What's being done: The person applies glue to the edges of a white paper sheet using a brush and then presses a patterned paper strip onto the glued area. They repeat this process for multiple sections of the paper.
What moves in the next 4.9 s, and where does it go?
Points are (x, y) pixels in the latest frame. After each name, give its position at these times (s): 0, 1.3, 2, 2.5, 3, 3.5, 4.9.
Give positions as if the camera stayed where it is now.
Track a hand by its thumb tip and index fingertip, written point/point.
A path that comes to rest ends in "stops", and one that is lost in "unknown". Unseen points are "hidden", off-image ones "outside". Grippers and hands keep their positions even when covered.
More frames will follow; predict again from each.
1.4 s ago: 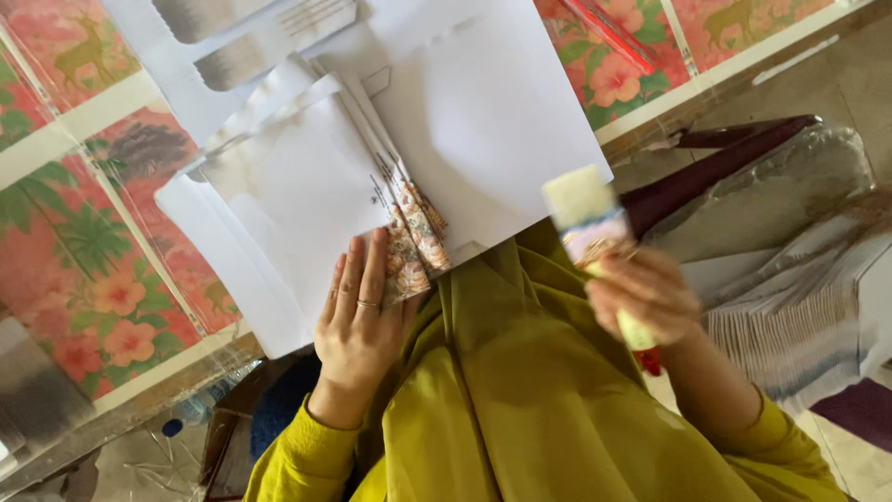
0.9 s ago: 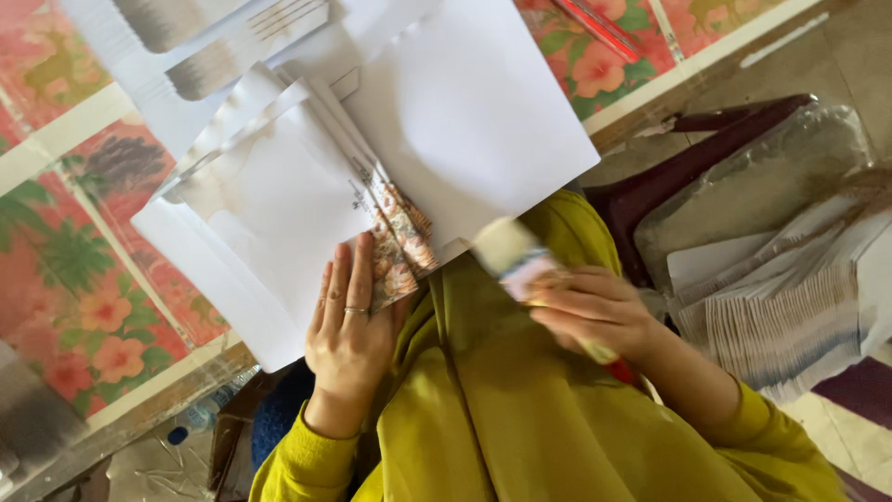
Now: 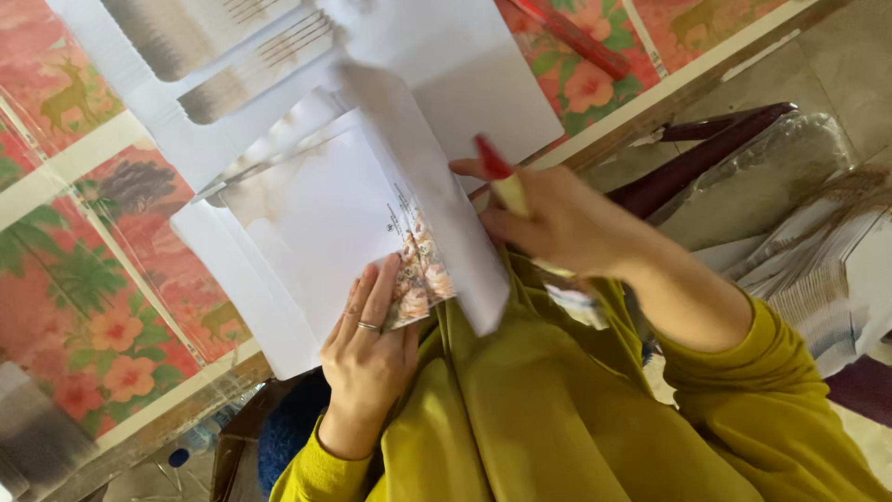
yellow glue brush with red tip: (537, 234) (541, 288) (647, 264) (607, 219) (430, 231) (507, 223) (543, 283)
thick stack of floral envelopes: (318, 230) (294, 226) (298, 224) (274, 246) (196, 265) (315, 242) (282, 226)
white floral envelope sheet: hidden (459, 134) (459, 134) (360, 159) (347, 209) (414, 192) hidden
left hand: (413, 297)/(402, 273) (412, 286)/(392, 269) (409, 288)/(392, 285) (397, 292)/(382, 277) (238, 371)/(273, 361) (407, 310)/(409, 303) (416, 283)/(382, 265)
right hand: (485, 214)/(466, 162) (547, 294)/(539, 288) (628, 271)/(624, 261) (562, 192)/(515, 132) (437, 244)/(417, 171) (450, 210)/(435, 197) (547, 292)/(536, 291)

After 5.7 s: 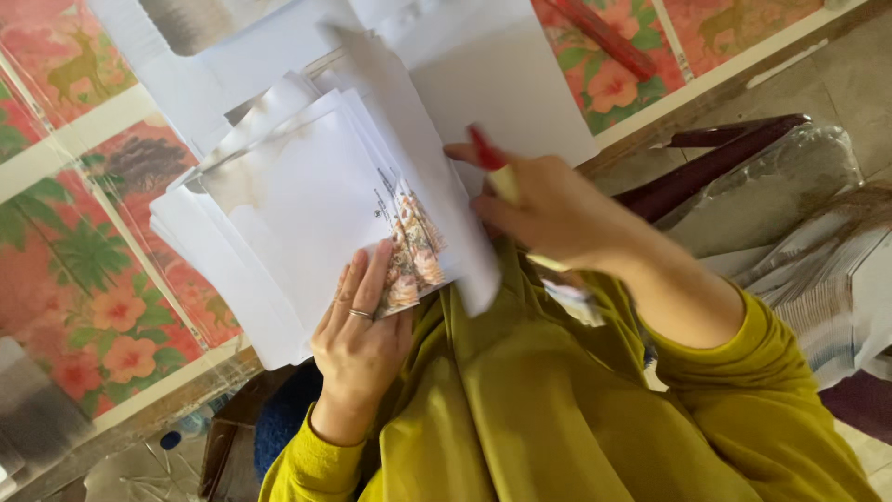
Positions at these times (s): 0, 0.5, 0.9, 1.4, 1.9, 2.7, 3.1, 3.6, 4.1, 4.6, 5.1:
yellow glue brush with red tip: (530, 230) (600, 222) (735, 239) (627, 263) (659, 262) (525, 208) (454, 219) (509, 240) (547, 246) (552, 234) (558, 234)
thick stack of floral envelopes: (300, 223) (375, 221) (289, 196) (290, 211) (284, 209) (307, 214) (199, 208) (281, 203) (263, 205) (24, 176) (24, 176)
white floral envelope sheet: (425, 167) (460, 197) hidden hidden hidden hidden hidden hidden hidden hidden hidden
white floral envelope sheet: hidden hidden (476, 126) (476, 126) (476, 126) (435, 140) (381, 197) (432, 167) (419, 170) (389, 176) (394, 175)
left hand: (402, 287)/(396, 263) (424, 323)/(427, 304) (416, 276)/(397, 265) (426, 285)/(400, 250) (426, 281)/(402, 260) (422, 282)/(408, 266) (276, 339)/(256, 308) (387, 276)/(378, 261) (285, 279)/(268, 276) (248, 226)/(177, 184) (385, 243)/(362, 202)
right hand: (480, 199)/(474, 167) (553, 195)/(531, 178) (762, 262)/(730, 234) (611, 273)/(606, 263) (643, 275)/(639, 258) (462, 197)/(457, 158) (464, 232)/(441, 158) (486, 247)/(465, 209) (494, 236)/(465, 207) (496, 230)/(464, 202) (507, 222)/(470, 198)

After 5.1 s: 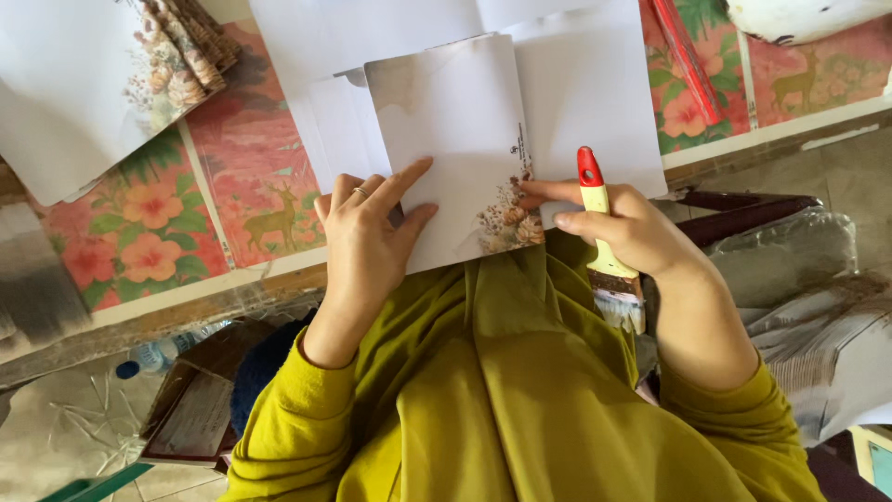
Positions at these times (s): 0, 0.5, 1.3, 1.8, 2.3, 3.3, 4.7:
yellow glue brush with red tip: (605, 240) (606, 145) (849, 248) (617, 278) (631, 276) (656, 272) (602, 228)
white floral envelope sheet: (446, 153) (437, 159) (357, 145) (357, 176) (357, 180) (379, 169) (355, 136)
white floral envelope sheet: hidden hidden (546, 124) (546, 124) (546, 124) (595, 135) (498, 158)
left hand: (435, 210)/(427, 165) (424, 218)/(457, 189) (463, 266)/(482, 218) (484, 247)/(461, 215) (481, 254)/(467, 217) (511, 265)/(480, 244) (468, 232)/(446, 235)
right hand: (560, 217)/(525, 188) (550, 110)/(511, 114) (875, 279)/(855, 259) (604, 285)/(600, 275) (613, 286)/(616, 274) (667, 192)/(660, 158) (562, 214)/(546, 189)

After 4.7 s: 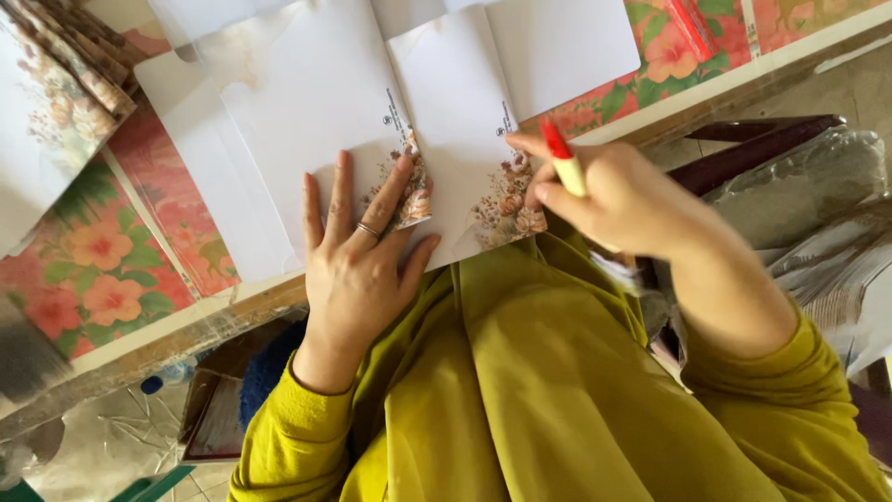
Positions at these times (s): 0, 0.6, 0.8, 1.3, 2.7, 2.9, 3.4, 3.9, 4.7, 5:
yellow glue brush with red tip: (585, 202) (690, 47) outside (694, 248) (705, 255) (715, 219) (519, 184) (597, 206) (592, 264) (646, 262)
white floral envelope sheet: (300, 139) (431, 178) (270, 73) (325, 170) (334, 155) (363, 144) (321, 181) (413, 176) (340, 171) (338, 163)
white floral envelope sheet: (460, 139) (531, 202) hidden hidden hidden hidden hidden hidden hidden hidden
white floral envelope sheet: hidden outside outside outside outside (602, 89) (435, 127) (522, 154) hidden hidden
left hand: (436, 230)/(415, 235) (494, 280)/(516, 253) (371, 203)/(420, 158) (420, 247)/(435, 226) (464, 239)/(450, 212) (474, 241)/(468, 208) (343, 254)/(348, 211) (483, 270)/(519, 250) (470, 236)/(462, 214) (474, 237)/(460, 211)
right hand: (538, 193)/(519, 165) outside outside (677, 259)/(676, 244) (702, 249)/(689, 241) (694, 180)/(683, 182) (520, 195)/(513, 127) (552, 182)/(518, 137) (589, 273)/(584, 262) (624, 277)/(620, 267)

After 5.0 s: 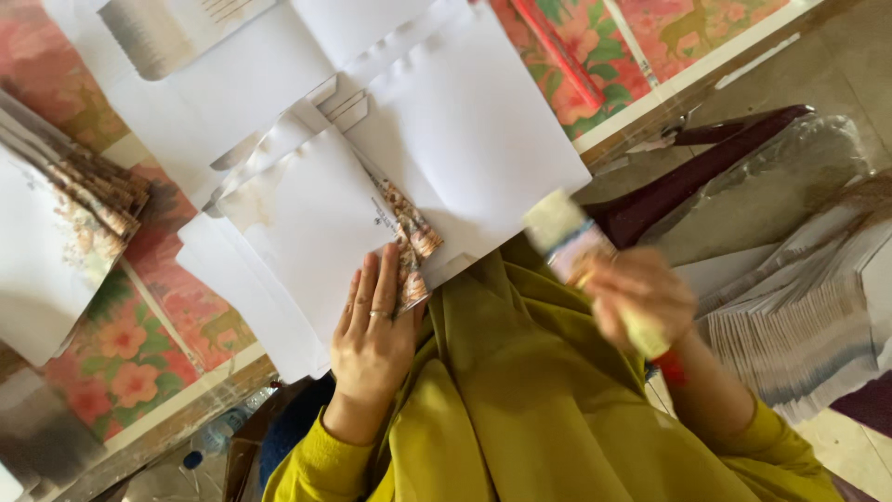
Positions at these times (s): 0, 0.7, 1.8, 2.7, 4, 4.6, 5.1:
yellow glue brush with red tip: (606, 286) (750, 291) (540, 250) (614, 261) (675, 235) (490, 234) (456, 253)
white floral envelope sheet: (300, 244) (293, 240) (329, 256) (283, 253) (295, 246) (292, 255) (221, 279)
white floral envelope sheet: (467, 139) (477, 169) (426, 198) hidden hidden hidden hidden
white floral envelope sheet: hidden hidden hidden (465, 152) (492, 150) (394, 195) (362, 219)
left hand: (429, 287)/(414, 267) (353, 300)/(366, 329) (406, 322)/(425, 297) (417, 291)/(398, 277) (408, 302)/(394, 276) (405, 300)/(400, 311) (255, 368)/(292, 369)
right hand: (588, 302)/(583, 294) (821, 250)/(764, 250) (484, 229)/(457, 194) (606, 267)/(602, 259) (650, 200)/(634, 197) (461, 233)/(438, 183) (463, 264)/(446, 197)

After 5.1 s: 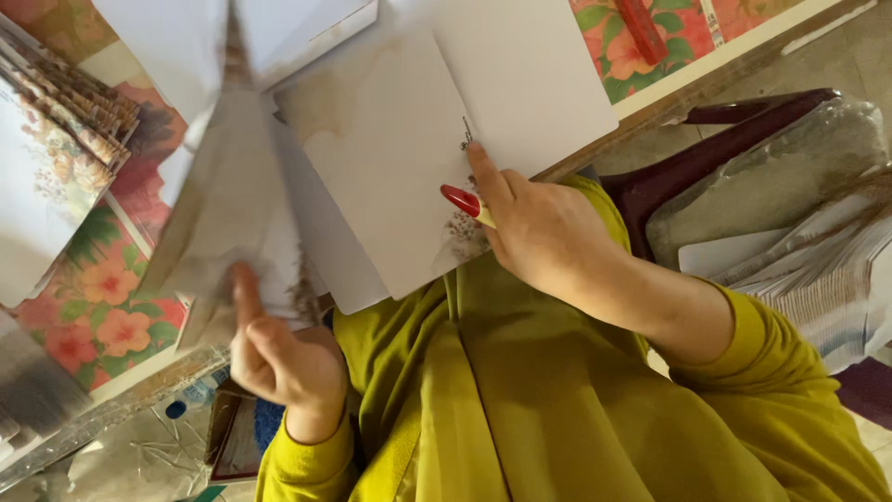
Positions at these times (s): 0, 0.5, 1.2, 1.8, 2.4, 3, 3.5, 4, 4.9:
yellow glue brush with red tip: (481, 212) (479, 213) (519, 65) (662, 82) (836, 103) (595, 287) (689, 240) (619, 230) (460, 223)
white floral envelope sheet: (223, 223) (263, 175) (291, 181) (214, 188) (296, 195) (301, 196) (306, 200) (306, 198) (259, 184)
white floral envelope sheet: (383, 167) (406, 155) (455, 147) hidden hidden hidden hidden hidden hidden
white floral envelope sheet: hidden hidden hidden (524, 69) (524, 69) (524, 69) (524, 69) (539, 93) (386, 150)
left hand: (262, 322)/(301, 325) (337, 277)/(333, 304) (415, 263)/(419, 257) (373, 251)/(384, 212) (433, 259)/(425, 249) (438, 247)/(432, 233) (438, 249)/(429, 240) (446, 260)/(429, 242) (348, 262)/(360, 265)
right hand: (487, 224)/(475, 149) (488, 230)/(476, 147) (452, 38)/(434, 51) unknown

